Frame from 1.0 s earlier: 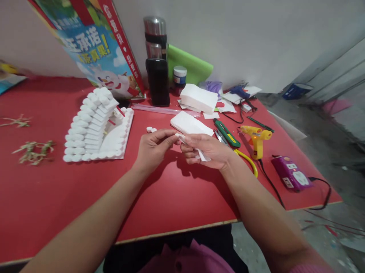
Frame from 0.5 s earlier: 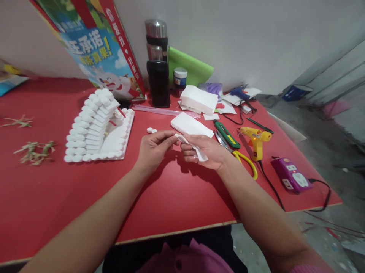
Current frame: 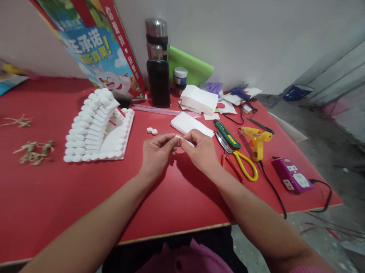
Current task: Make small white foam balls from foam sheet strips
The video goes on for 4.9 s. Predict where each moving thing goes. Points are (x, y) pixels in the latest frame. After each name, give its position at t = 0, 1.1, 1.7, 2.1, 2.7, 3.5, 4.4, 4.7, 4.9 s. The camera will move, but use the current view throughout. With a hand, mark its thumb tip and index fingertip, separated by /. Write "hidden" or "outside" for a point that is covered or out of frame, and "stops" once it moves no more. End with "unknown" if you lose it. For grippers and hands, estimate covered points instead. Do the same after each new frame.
white foam sheet strip: (186, 141) (184, 143) (183, 143) (183, 143) (190, 152) (188, 141) stops
left hand: (180, 139)/(180, 139) (185, 145)/(185, 140) (187, 145)/(183, 143) (185, 145)/(184, 144) (180, 143)/(182, 140) stops
right hand: (180, 139)/(185, 146) (185, 143)/(189, 148) (183, 143)/(186, 148) (182, 144)/(185, 150) (184, 132)/(177, 144) (179, 141)/(184, 146) (178, 143)/(181, 144) (179, 142)/(182, 145) (181, 140)/(183, 145)

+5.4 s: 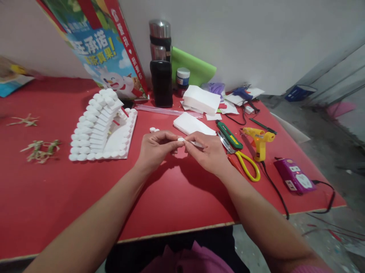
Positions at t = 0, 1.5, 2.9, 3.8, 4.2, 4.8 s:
white foam sheet strip: (184, 140) (187, 143) (193, 147) (184, 139) stops
right hand: (184, 142)/(183, 148) (186, 146)/(185, 149) (185, 133)/(180, 144) (184, 140)/(185, 145) stops

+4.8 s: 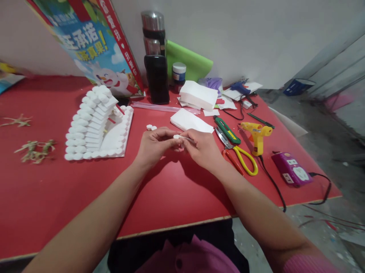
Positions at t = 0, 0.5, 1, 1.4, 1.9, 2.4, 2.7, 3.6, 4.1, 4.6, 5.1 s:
white foam sheet strip: (179, 137) (179, 136) (186, 142) (188, 141) (184, 140) (181, 139) (180, 138) (178, 139) (177, 138) (183, 139) (184, 139)
right hand: (181, 139)/(180, 143) (181, 138)/(182, 142) (189, 126)/(175, 137) (185, 128)/(180, 138) (182, 136)/(183, 143) (182, 140)/(182, 142) (179, 139)/(182, 143) (182, 138)/(183, 145) (183, 139)/(182, 146) (192, 119)/(180, 137) (183, 131)/(181, 140)

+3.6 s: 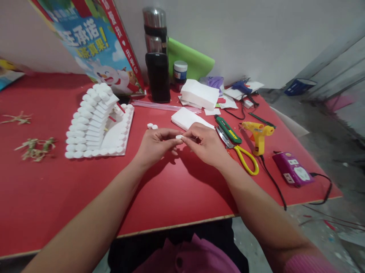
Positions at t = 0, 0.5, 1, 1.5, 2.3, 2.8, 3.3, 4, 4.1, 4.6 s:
left hand: (186, 141)/(182, 137) (184, 138)/(180, 138) (181, 137)/(181, 133) (182, 138)/(183, 134) (184, 137)/(181, 136) (185, 141)/(178, 138) (188, 144)/(176, 141) (184, 138)/(184, 138) (183, 137)/(183, 139) (179, 134)/(181, 131)
right hand: (183, 137)/(184, 144) (185, 138)/(183, 144) (194, 118)/(181, 136) (185, 130)/(182, 139) (181, 135)/(182, 140) (184, 140)/(183, 145) (183, 141)/(183, 146) (183, 137)/(186, 143) (184, 138)/(185, 143) (188, 125)/(181, 134)

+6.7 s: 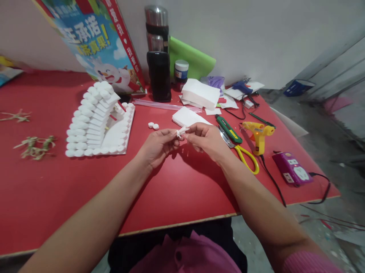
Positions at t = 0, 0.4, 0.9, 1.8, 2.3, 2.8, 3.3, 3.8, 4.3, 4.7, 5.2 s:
white foam sheet strip: (181, 132) (180, 133) (180, 135) (181, 130) (182, 130) (188, 135) (187, 133) (189, 134) (190, 136) (189, 133) (190, 138)
left hand: (180, 134)/(180, 137) (180, 136)/(180, 138) (182, 137)/(179, 141) (182, 131)/(182, 129) (182, 132)/(184, 128) (184, 137)/(192, 131) (185, 137)/(192, 131) (183, 137)/(191, 131) (186, 139)/(193, 132) (184, 135)/(189, 129) (185, 138)/(190, 133)
right hand: (182, 136)/(185, 135) (181, 136)/(179, 140) (181, 136)/(182, 142) (186, 122)/(187, 134) (187, 134)/(186, 135) (190, 135)/(188, 131) (190, 131)/(189, 131) (191, 131)/(188, 132) (189, 134)/(190, 132) (191, 130)/(193, 128) (188, 134)/(191, 132)

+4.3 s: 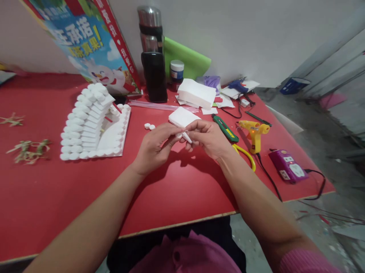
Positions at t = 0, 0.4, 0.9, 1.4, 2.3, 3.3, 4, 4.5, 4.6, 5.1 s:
white foam sheet strip: (185, 136) (184, 133) (186, 138) (185, 139) (179, 134) (177, 133) (178, 136) (178, 134) (177, 134) (182, 134)
left hand: (181, 139)/(189, 133) (179, 136)/(184, 130) (181, 139)/(186, 134) (182, 141)/(189, 137) (179, 136)/(183, 133) (180, 134)/(181, 133) (181, 139)/(185, 134) (178, 137)/(182, 137) (178, 136)/(180, 136) (178, 135)/(184, 131)
right hand: (184, 134)/(186, 132) (186, 131)/(188, 128) (183, 135)/(187, 132) (181, 139)/(182, 146) (180, 136)/(182, 142) (180, 136)/(181, 141) (181, 137)/(180, 143) (181, 137)/(181, 141) (181, 138)/(180, 141) (182, 126)/(180, 131)

